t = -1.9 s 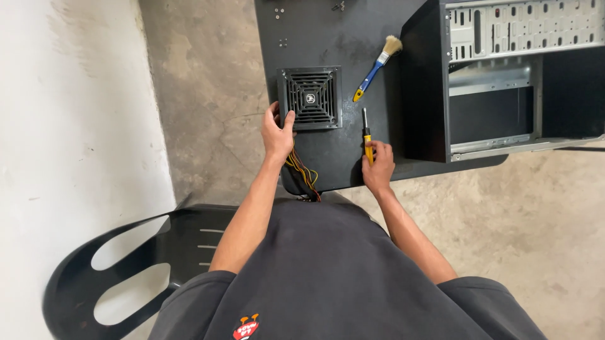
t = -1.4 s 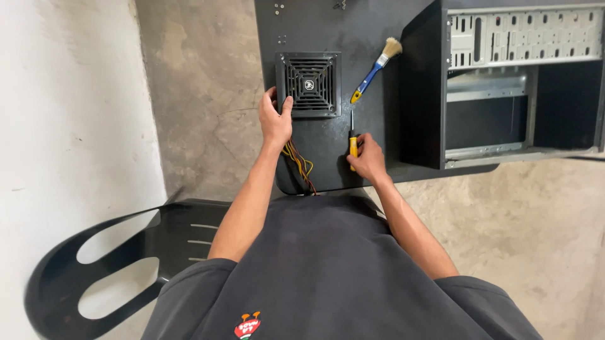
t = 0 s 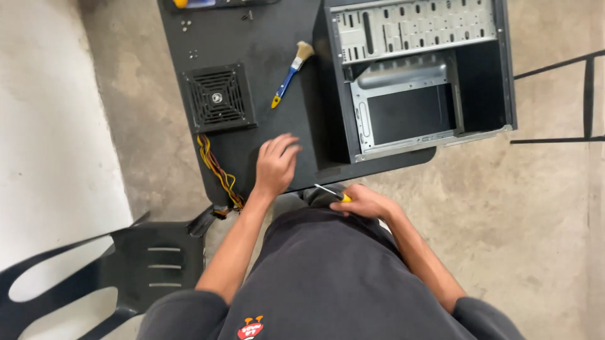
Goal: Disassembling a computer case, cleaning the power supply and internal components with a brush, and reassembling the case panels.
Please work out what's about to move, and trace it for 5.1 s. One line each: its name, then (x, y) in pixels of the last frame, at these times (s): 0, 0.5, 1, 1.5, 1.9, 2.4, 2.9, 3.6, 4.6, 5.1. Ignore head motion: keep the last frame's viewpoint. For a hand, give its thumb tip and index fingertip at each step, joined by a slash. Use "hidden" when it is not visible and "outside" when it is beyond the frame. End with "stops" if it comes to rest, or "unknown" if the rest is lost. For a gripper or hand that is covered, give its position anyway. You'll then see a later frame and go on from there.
yellow-handled screwdriver: (338, 195) (480, 133) (508, 51) (509, 83) (496, 130) (485, 156) (559, 109) (507, 123) (533, 125) (447, 171)
black computer case: (421, 76) (421, 76) (404, 74) (403, 93) (382, 111) (380, 120) (452, 104) (401, 95) (432, 110) (405, 100)
black case side panel: hidden hidden hidden hidden hidden hidden hidden hidden (421, 100) (406, 94)
small panel screw: hidden hidden hidden hidden hidden (362, 220) (438, 187) (362, 173) hidden hidden
left hand: (295, 151)/(301, 149) (295, 98)/(279, 76) (323, 154)/(325, 142) (314, 108)/(295, 101) (284, 38)/(276, 20) (294, 8)/outside unknown
right hand: (332, 209)/(345, 215) (464, 141)/(462, 139) (489, 64)/(499, 60) (492, 99)/(506, 102) (478, 134)/(498, 164) (474, 154)/(483, 177) (536, 133)/(515, 122) (485, 143)/(465, 114) (508, 126)/(513, 118) (434, 162)/(445, 166)

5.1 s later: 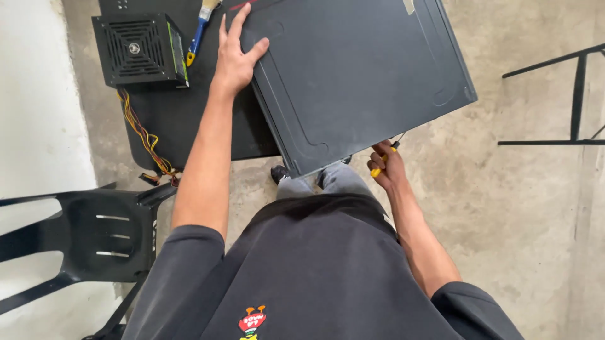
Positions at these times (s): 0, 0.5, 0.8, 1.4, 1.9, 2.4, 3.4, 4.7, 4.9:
yellow-handled screwdriver: (389, 153) (373, 192) (336, 198) (327, 195) (324, 194) (307, 188) (292, 189) (290, 183) (290, 183)
black computer case: (350, 71) (344, 84) stops
black case side panel: (354, 66) (346, 76) stops
small panel screw: hidden hidden (313, 161) (313, 161) (306, 156) (292, 148) (284, 146) (282, 140) (280, 140)
left hand: (266, 41)/(249, 7) (255, 128)/(239, 114) (325, 184)/(332, 176) (322, 179)/(325, 173) (318, 178)/(322, 174) (302, 169)/(307, 170) (287, 164)/(291, 155) (294, 170)/(289, 160) (295, 173)/(286, 157)
right hand: (378, 142)/(388, 146) (368, 182)/(359, 181) (336, 187)/(334, 208) (330, 185)/(321, 199) (329, 182)/(321, 198) (310, 179)/(303, 190) (297, 205)/(286, 198) (288, 208)/(288, 198) (289, 208)/(285, 197)

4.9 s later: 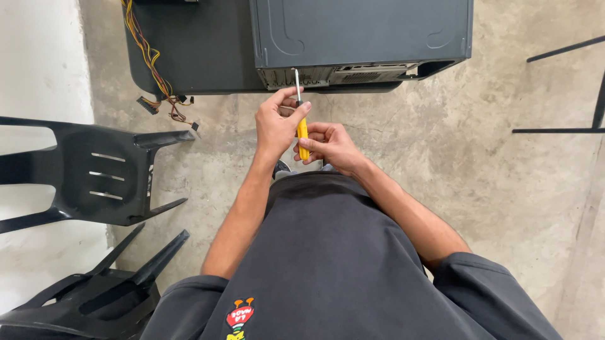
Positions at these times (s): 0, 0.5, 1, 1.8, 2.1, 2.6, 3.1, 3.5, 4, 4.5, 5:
yellow-handled screwdriver: (302, 116) (298, 115) (299, 115) (293, 113) (297, 115) (299, 113) (304, 108) (294, 111) (298, 113) (315, 139) (338, 135)
left hand: (308, 106)/(300, 88) (306, 105)/(297, 88) (282, 78)/(286, 45) (292, 96)/(298, 91) (299, 94)/(292, 89) (289, 67)/(292, 73) (289, 68)/(294, 71) (293, 65)/(288, 69) (284, 70)/(293, 72) (272, 115)/(269, 116) (257, 128)/(255, 133)
right hand: (299, 142)/(295, 133) (300, 139)/(291, 132) (304, 139)/(289, 133) (293, 138)/(288, 137) (290, 136)/(291, 133) (290, 140)/(296, 133) (313, 105)/(300, 125) (298, 118)/(292, 119) (291, 120)/(294, 120) (314, 143)/(314, 144) (341, 142)/(340, 139)

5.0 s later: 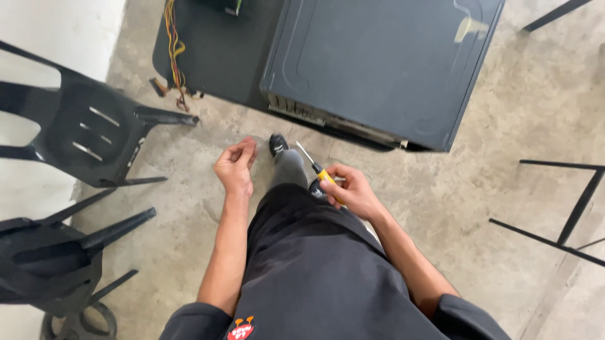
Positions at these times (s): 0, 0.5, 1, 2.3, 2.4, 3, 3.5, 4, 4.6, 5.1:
yellow-handled screwdriver: (321, 174) outside outside outside outside outside outside hidden hidden hidden
black case side panel: (380, 55) (380, 55) (380, 55) (372, 58) (378, 53) (385, 59) (460, 79) (448, 4) (162, 68) (105, 179)
left hand: (251, 140)/(247, 143) outside outside outside outside outside outside (433, 67)/(421, 78) (135, 122)/(135, 125) (25, 197)/(36, 203)
right hand: (321, 181)/(321, 178) outside outside (422, 118)/(421, 124) (427, 114)/(426, 121) (437, 125)/(452, 113) (506, 163)/(516, 148) (544, 84)/(546, 66) (246, 17)/(240, 11) (223, 17)/(225, 8)

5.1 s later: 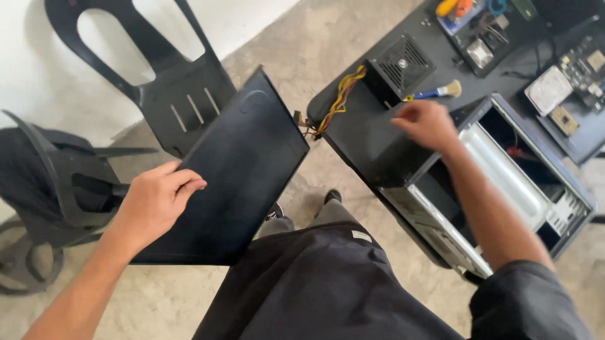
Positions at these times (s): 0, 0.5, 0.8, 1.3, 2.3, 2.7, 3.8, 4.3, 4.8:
black case side panel: (227, 179) (226, 153) (237, 170) (237, 141) (222, 156) (216, 157) (228, 158) (235, 156) (257, 150)
blue and yellow paintbrush: (433, 93) (430, 93) (435, 104) (447, 47) (223, 257) (214, 218) (332, 159) (333, 63) (325, 131)
left hand: (200, 179)/(198, 185) (188, 191)/(194, 197) (195, 204)/(205, 211) (189, 156)/(196, 167) (174, 145)/(175, 163) (178, 140)/(179, 158) (193, 133)/(192, 149) (198, 140)/(200, 155) (218, 139)/(218, 153)
right hand: (395, 121)/(398, 115) (435, 102)/(430, 85) (442, 106)/(438, 98) (419, 54)/(426, 53) (207, 269)/(221, 264) (214, 217)/(213, 215) (319, 168)/(319, 167) (311, 64)/(328, 55) unknown

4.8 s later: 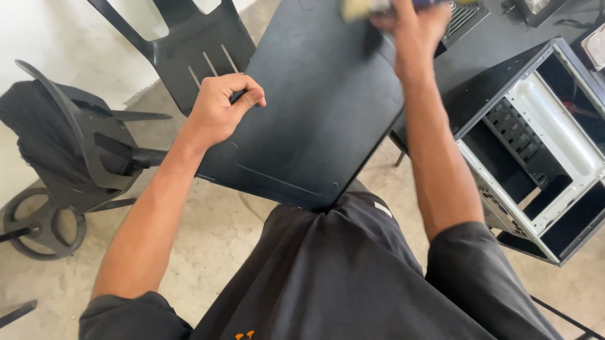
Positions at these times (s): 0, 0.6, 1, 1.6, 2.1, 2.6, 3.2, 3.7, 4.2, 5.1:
black case side panel: (302, 102) (314, 92) (319, 88) (333, 95) (295, 95) (217, 109) (201, 89) (205, 84) (207, 89) (207, 89)
blue and yellow paintbrush: (371, 84) (359, 172) (373, 179) (339, 123) (323, 196) (343, 122) (320, 119) (324, 125) (324, 130) (325, 139)
left hand: (262, 88)/(261, 105) (271, 75)/(269, 93) (277, 75)/(278, 90) (287, 79)/(286, 96) (251, 101)/(257, 111) (203, 142)/(212, 142) (231, 105)/(238, 105) (244, 103)/(252, 105) (220, 93)/(219, 93) (254, 123)/(254, 123)

